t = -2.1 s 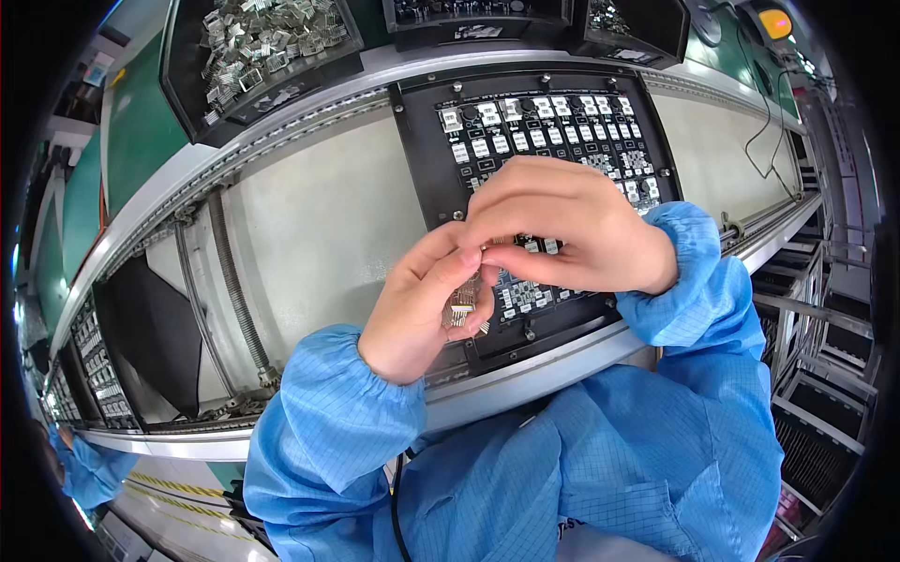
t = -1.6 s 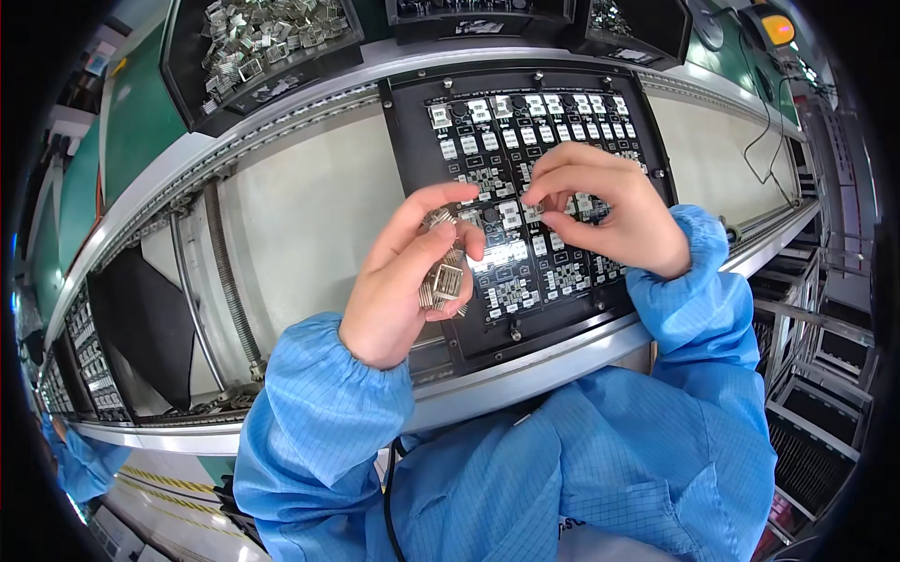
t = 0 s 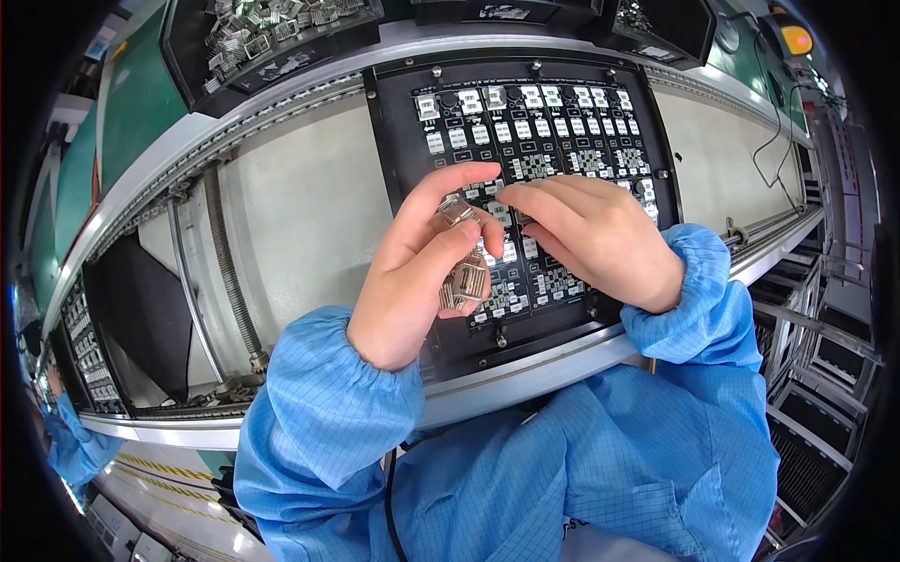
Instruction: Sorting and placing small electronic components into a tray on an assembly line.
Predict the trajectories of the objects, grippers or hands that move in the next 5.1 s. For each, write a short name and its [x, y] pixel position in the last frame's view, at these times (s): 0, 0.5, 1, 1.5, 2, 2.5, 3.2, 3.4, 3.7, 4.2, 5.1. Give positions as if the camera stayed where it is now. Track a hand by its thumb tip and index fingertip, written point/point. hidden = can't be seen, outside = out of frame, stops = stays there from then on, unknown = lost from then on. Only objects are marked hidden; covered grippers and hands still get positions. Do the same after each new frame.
bunch of metal connectors: [464, 263] [494, 281] [504, 274] [507, 275] [379, 221] [384, 203] [395, 229] [398, 235] [407, 233] [412, 230] [427, 225]
small metal connector: [522, 215] [534, 194] stops
small metal connector: hidden [504, 238] [531, 253] [548, 246] [599, 210] [597, 156] [560, 96] stops
left hand: [472, 226]/[491, 171] [520, 256]/[501, 172] [526, 273]/[519, 195] [539, 264]/[536, 235] [336, 164]/[355, 159] [363, 164]/[386, 165] [376, 185]/[404, 187] [379, 189]/[410, 191] [390, 187]/[421, 190] [394, 183]/[426, 186] [407, 177]/[438, 182]
right hand: [544, 231]/[512, 198] [557, 235]/[536, 184] [546, 244]/[538, 230] [565, 255]/[563, 233] [600, 246]/[613, 214] [618, 177]/[598, 150] [568, 99]/[554, 82] [567, 102]/[553, 74] [569, 108]/[554, 76] [567, 106]/[554, 80] [568, 110]/[559, 86]

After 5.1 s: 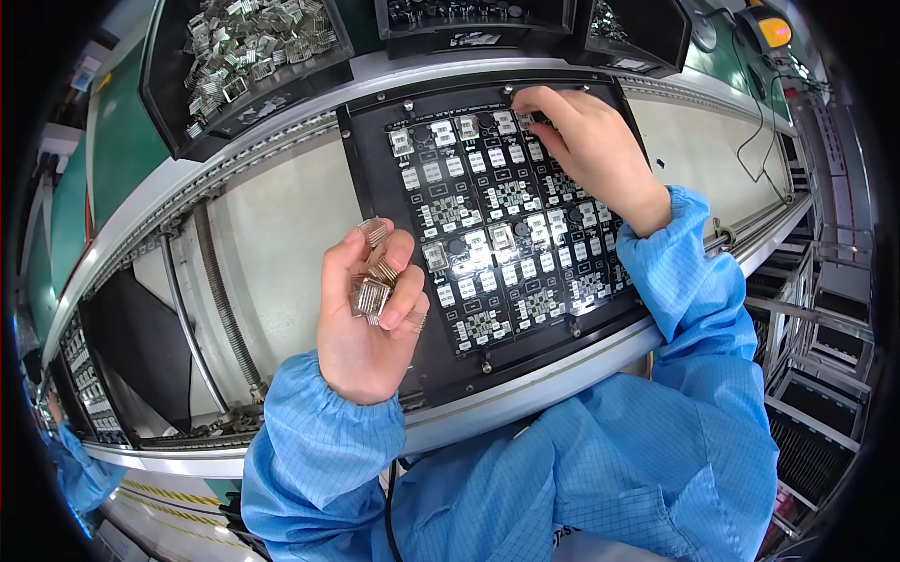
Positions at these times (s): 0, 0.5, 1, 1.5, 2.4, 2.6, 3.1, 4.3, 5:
bunch of metal connectors: [374, 281] [419, 273] [435, 254] [412, 241] [396, 226] [402, 223] [458, 255] [334, 188] [382, 171]
left hand: [349, 228]/[384, 231] [388, 220]/[422, 224] [409, 200]/[447, 202] [393, 189]/[428, 191] [374, 176]/[412, 178] [383, 172]/[418, 173] [458, 189]/[477, 200] [307, 156]/[321, 157] [364, 137]/[377, 136]
right hand: [538, 130]/[525, 103] [481, 131]/[461, 106] [467, 126]/[454, 110] [457, 118]/[441, 96] [461, 117]/[442, 101] [449, 112]/[432, 100] [485, 171]/[458, 122] [479, 94]/[459, 77] outside

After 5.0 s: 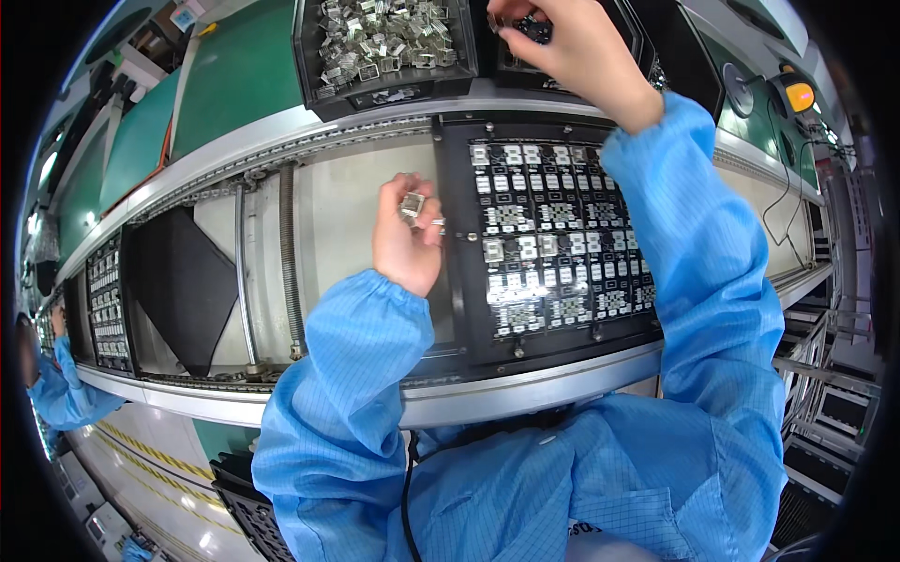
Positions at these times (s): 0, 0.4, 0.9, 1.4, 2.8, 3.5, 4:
bunch of metal connectors: [413, 208] [448, 226] [502, 274] [455, 230] [527, 253] [528, 261] [530, 260]
small metal connector: hidden hidden [531, 220] [628, 165] [623, 157] [621, 162] [616, 165]
left hand: [401, 175]/[414, 177] [438, 170]/[466, 175] [508, 212]/[530, 220] [461, 193]/[473, 193] [524, 254]/[526, 213] [528, 269]/[530, 225] [530, 268]/[532, 225]
right hand: [512, 31]/[509, 17] [532, 45]/[525, 20] [538, 233]/[530, 201] [626, 182]/[618, 147] [628, 153]/[619, 140] [622, 172]/[612, 147] [619, 175]/[606, 150]

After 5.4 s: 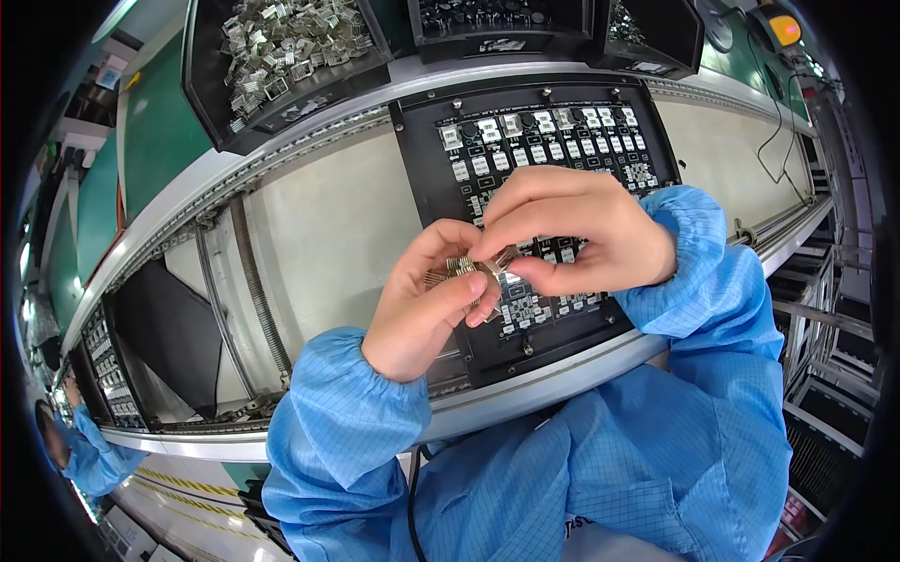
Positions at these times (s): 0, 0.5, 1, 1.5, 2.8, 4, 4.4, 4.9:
bunch of metal connectors: [457, 278] [465, 298] [411, 275] [429, 183] [446, 263] [475, 253] [518, 304] [513, 251]
small metal connector: [501, 261] [513, 240] [581, 145] [619, 158] [551, 222] [567, 220] stops
small metal connector: hidden hidden hidden hidden hidden [534, 228] [545, 260] [570, 124]
left hand: [481, 278]/[488, 231] [477, 262]/[488, 255] [444, 240]/[434, 232] [436, 183]/[439, 165] [479, 249]/[481, 238] [522, 246]/[528, 236] [540, 259]/[550, 252] [502, 228]/[515, 192]
right hand: [519, 271]/[486, 258] [528, 252]/[490, 238] [590, 160]/[564, 119] [619, 176]/[606, 138] [561, 235]/[539, 212] [569, 247]/[561, 206] [571, 263]/[561, 260] [573, 122]/[562, 111]

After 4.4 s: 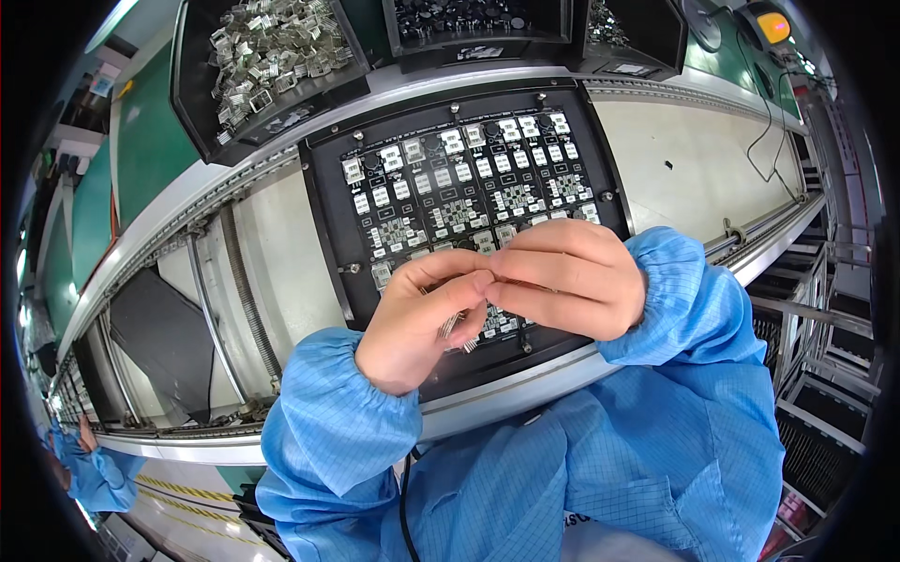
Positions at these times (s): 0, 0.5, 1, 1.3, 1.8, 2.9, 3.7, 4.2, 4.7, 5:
bunch of metal connectors: [457, 326] [454, 270] [458, 269] [459, 270] [457, 265] [449, 254] [449, 248] hidden hidden hidden
small metal connector: [489, 278] [530, 125] [533, 128] [529, 128] [519, 130] hidden [504, 127] stops
small metal connector: hidden hidden hidden hidden hidden [483, 269] [489, 247] [536, 198] [533, 224] [532, 222]
left hand: [480, 279]/[495, 269] [438, 247]/[459, 205] [451, 263]/[456, 211] [452, 260]/[457, 212] [450, 256]/[456, 209] [431, 245]/[439, 195] [433, 235]/[432, 192] outside [143, 230]/[165, 145] [156, 406]/[146, 355]
right hand: [518, 281]/[498, 282] [532, 122]/[519, 111] [539, 133]/[515, 106] [535, 135]/[509, 106] [529, 139]/[506, 112] [521, 190]/[512, 135] [501, 260]/[472, 209] [550, 207]/[533, 196] [542, 228]/[521, 221] [540, 231]/[515, 217]

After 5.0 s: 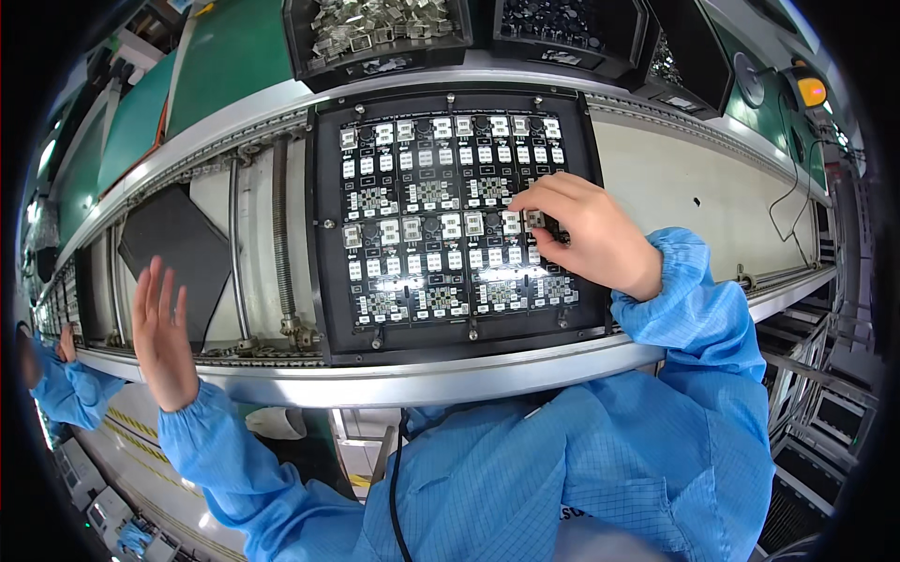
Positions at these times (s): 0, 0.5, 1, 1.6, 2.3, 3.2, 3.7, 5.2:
black tray with circuit boards: [458, 214] [458, 214] [458, 214] [480, 220] [608, 171] [608, 171] [608, 171] hidden
empty black slotted tray: hidden [298, 480] [298, 480] [357, 516] [719, 436] [734, 181] [747, 190] [836, 212]
left hand: [137, 318]/[141, 270] [146, 373]/[148, 341] [156, 420]/[154, 401] [255, 516]/[252, 510] [544, 519]/[533, 524] [819, 247]/[824, 220] [771, 167]/[769, 169] [803, 169]/[797, 173]
right hand: [542, 230]/[518, 209] [549, 228]/[526, 205] [576, 213]/[561, 174] [571, 216]/[564, 178] [685, 299]/[646, 285] [843, 211]/[832, 208] [808, 178]/[800, 187] [842, 312]/[840, 310]

